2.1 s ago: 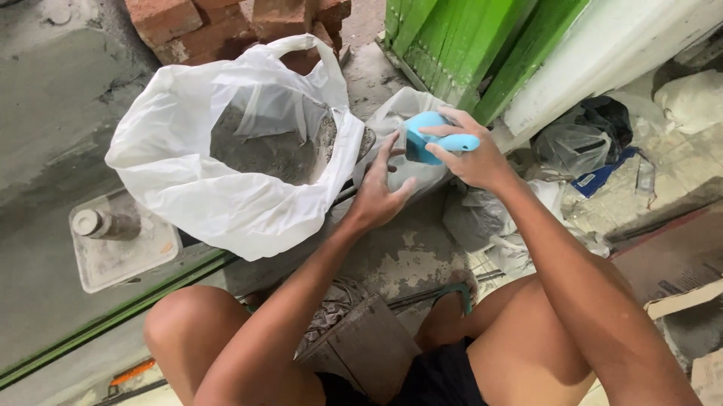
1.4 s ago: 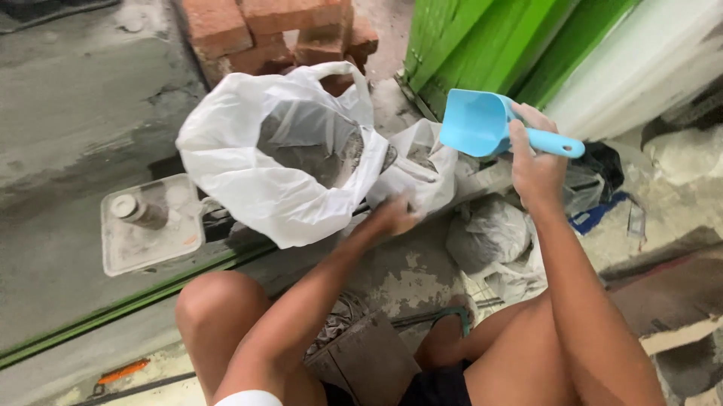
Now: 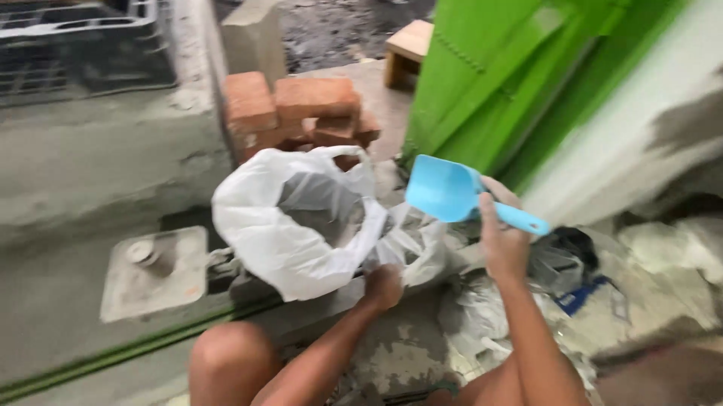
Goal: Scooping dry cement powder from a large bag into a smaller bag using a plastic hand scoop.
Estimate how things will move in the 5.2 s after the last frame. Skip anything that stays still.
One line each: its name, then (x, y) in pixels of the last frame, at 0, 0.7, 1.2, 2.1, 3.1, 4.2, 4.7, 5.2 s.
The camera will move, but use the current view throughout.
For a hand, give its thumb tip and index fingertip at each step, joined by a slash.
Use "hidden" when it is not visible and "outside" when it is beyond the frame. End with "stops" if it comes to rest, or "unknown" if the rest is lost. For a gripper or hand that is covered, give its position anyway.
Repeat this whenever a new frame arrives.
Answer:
blue plastic scoop: (458, 194) (447, 176) (381, 191) (352, 207) (327, 201) (328, 214) (363, 192) (454, 179)
large white plastic bag of cement: (300, 221) (300, 221) (313, 222) (297, 220) (306, 224) (307, 227) (289, 209) (297, 211)
small white plastic bag: (416, 246) (401, 212) stops
left hand: (393, 285)/(393, 279) (382, 274)/(400, 258) (282, 193)/(263, 187) (314, 307)/(323, 245) (261, 230)/(223, 202) (270, 215)/(277, 220) (221, 196)/(225, 177) (376, 195)/(377, 169)
right hand: (486, 197)/(484, 183) (495, 185)/(485, 169) (400, 203)/(389, 179) (356, 220)/(347, 208) (329, 224)/(315, 214) (344, 204)/(335, 198) (405, 189)/(395, 182) (507, 189)/(490, 179)

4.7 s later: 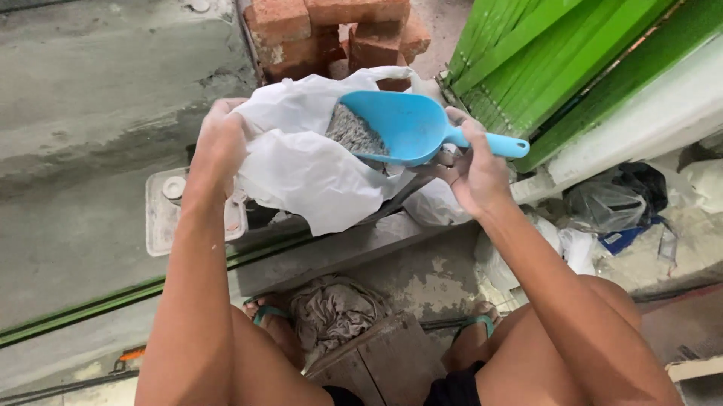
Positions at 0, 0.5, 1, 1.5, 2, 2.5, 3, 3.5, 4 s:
blue plastic scoop: (412, 129) (532, 113) (563, 147) (566, 146) (510, 174) (491, 169) (480, 190) (506, 170) (537, 127)
large white plastic bag of cement: (328, 149) (341, 154) stops
small white plastic bag: (438, 201) (438, 201) (469, 180) (469, 183) (474, 187) (481, 182) (471, 186) stops
left hand: (254, 135)/(255, 110) (446, 137)/(454, 103) (472, 192)/(456, 151) (443, 196)/(436, 206) (437, 199)/(438, 209) (449, 192)/(464, 181) (443, 210)/(431, 193) (479, 227)/(448, 190) (357, 81)/(316, 16)
right hand: (466, 126)/(451, 116) (605, 128)/(578, 114) (627, 161)/(605, 154) (630, 159)/(607, 153) (555, 163)/(540, 163) (496, 174)/(491, 161) (484, 211)/(469, 200) (510, 170)/(508, 155) (634, 140)/(608, 108)

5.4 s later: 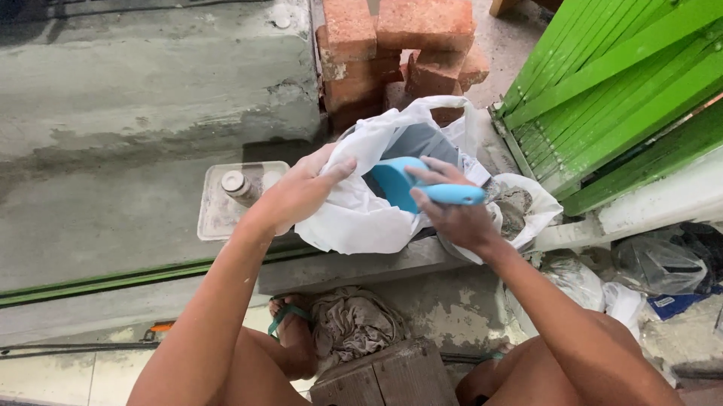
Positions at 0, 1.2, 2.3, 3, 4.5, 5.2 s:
blue plastic scoop: (407, 184) (421, 173) (501, 142) (632, 217) (592, 174) (428, 183)
left hand: (367, 158)/(359, 143) (345, 132)/(357, 122) (367, 110)/(359, 76) (537, 256)/(507, 214) (514, 260)/(494, 208) (349, 182)/(300, 117)
right hand: (417, 189)/(412, 184) (448, 168)/(439, 154) (565, 149)/(544, 133) (702, 232)/(664, 214) (650, 188)/(644, 171) (445, 195)/(434, 171)

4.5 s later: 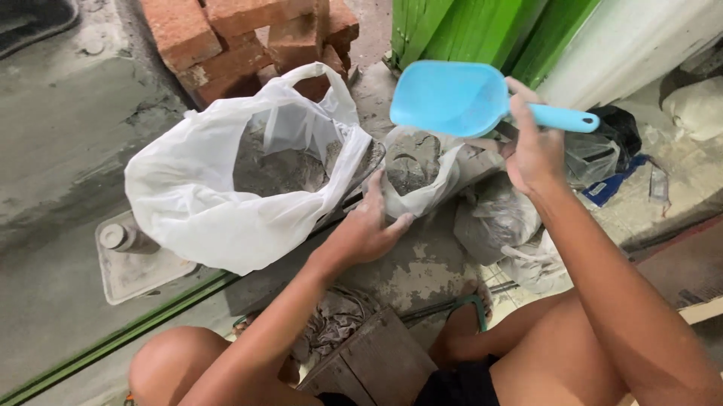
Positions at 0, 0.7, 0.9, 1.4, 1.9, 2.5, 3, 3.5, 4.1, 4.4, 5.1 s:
blue plastic scoop: (465, 101) (278, 176) (276, 184) (282, 168) (281, 161) (330, 119) (425, 91) (484, 119) (443, 126) (462, 102) (441, 64)
large white plastic bag of cement: (251, 175) (256, 176) (271, 183) (258, 180) (259, 177) (249, 165) stops
small white plastic bag: (416, 171) (378, 173) (378, 173) (378, 173) (378, 173) (378, 173) (378, 173) (417, 172) (412, 168) stops
left hand: (412, 215)/(385, 168) (222, 196)/(138, 148) (214, 206)/(162, 178) (189, 178)/(204, 174) (186, 161)/(207, 156) (156, 153)/(167, 162) (313, 147)/(293, 108) (407, 202)/(393, 205) (388, 193)/(368, 200) (386, 198)/(384, 203) (363, 228)/(365, 211)
right hand: (515, 98)/(510, 82) (299, 183)/(281, 161) (291, 181)/(275, 167) (288, 188)/(272, 178) (295, 146)/(285, 138) (378, 101)/(365, 94) (494, 91)/(469, 77) (522, 102)/(516, 104) (452, 134)/(442, 123) (495, 93)/(487, 77) (526, 55)/(523, 36)

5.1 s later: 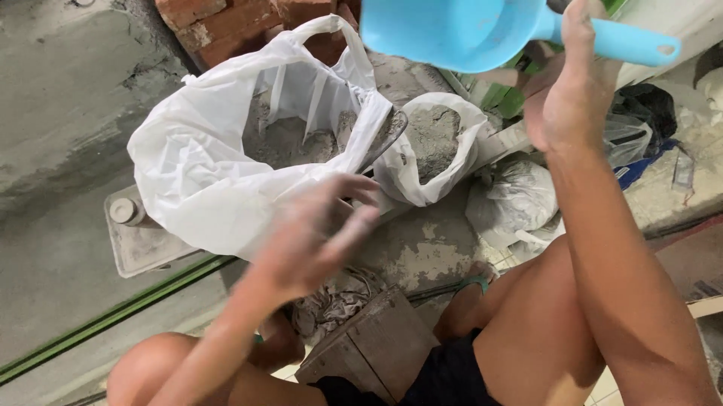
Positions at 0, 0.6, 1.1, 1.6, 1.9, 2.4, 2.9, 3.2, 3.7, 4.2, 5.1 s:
blue plastic scoop: (474, 25) (481, 123) (484, 113) (456, 118) (444, 108) (446, 112) (427, 135) (445, 138) (488, 122) (492, 41) (298, 117)
large white plastic bag of cement: (262, 144) (262, 144) (262, 144) (262, 144) (262, 144) (262, 144) (262, 144) (262, 144) (262, 144) (262, 144) (240, 153)
small white plastic bag: (435, 147) (428, 143) (440, 133) (422, 145) (420, 138) (424, 138) (421, 144) (420, 152) (425, 154) (391, 172) (391, 172)
left hand: (379, 212)/(380, 193) (412, 134)/(420, 138) (413, 110)/(423, 115) (381, 166)/(383, 174) (378, 148)/(391, 144) (389, 162)/(399, 169) (381, 157)/(396, 162) (375, 161)/(391, 154) (426, 177)/(404, 185) (259, 172)/(283, 137) (145, 146)/(156, 101)
right hand: (581, 16)/outside (505, 123)/(510, 100) (504, 112)/(511, 93) (476, 108)/(480, 104) (459, 98)/(468, 84) (457, 111)/(460, 104) (436, 127)/(438, 120) (476, 127)/(476, 127) (544, 123)/(530, 120) (591, 35)/(556, 37) (335, 124)/(335, 101)

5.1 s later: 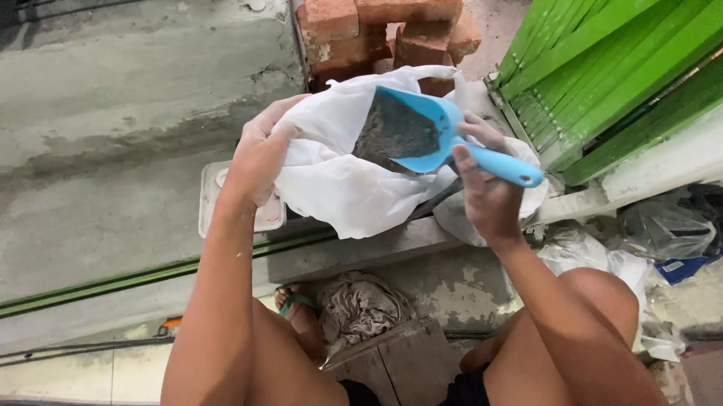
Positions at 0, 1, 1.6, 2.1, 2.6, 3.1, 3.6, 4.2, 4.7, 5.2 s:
blue plastic scoop: (424, 135) (447, 129) (577, 163) (526, 178) (513, 180) (575, 177) (571, 124) (422, 161) (587, 131) (541, 176)
small white plastic bag: (480, 203) (480, 203) (480, 203) (494, 189) (498, 190) (506, 191) (522, 195) (522, 195) (522, 195) (478, 192)
left hand: (297, 128)/(311, 96) (328, 93)/(292, 49) (526, 217)/(509, 201) (468, 204)/(451, 208) (463, 201)/(458, 203) (487, 229)/(459, 205) (461, 213)/(475, 184) (364, 206)/(357, 206) (519, 251)/(500, 236) (440, 191)/(446, 181)
right hand: (455, 147)/(460, 129) (493, 151)/(499, 121) (617, 168)/(621, 154) (527, 189)/(529, 172) (548, 179)/(548, 175) (635, 192)/(613, 186) (650, 146)/(618, 135) (442, 192)/(438, 165) (661, 158)/(648, 138) (544, 186)/(549, 168)

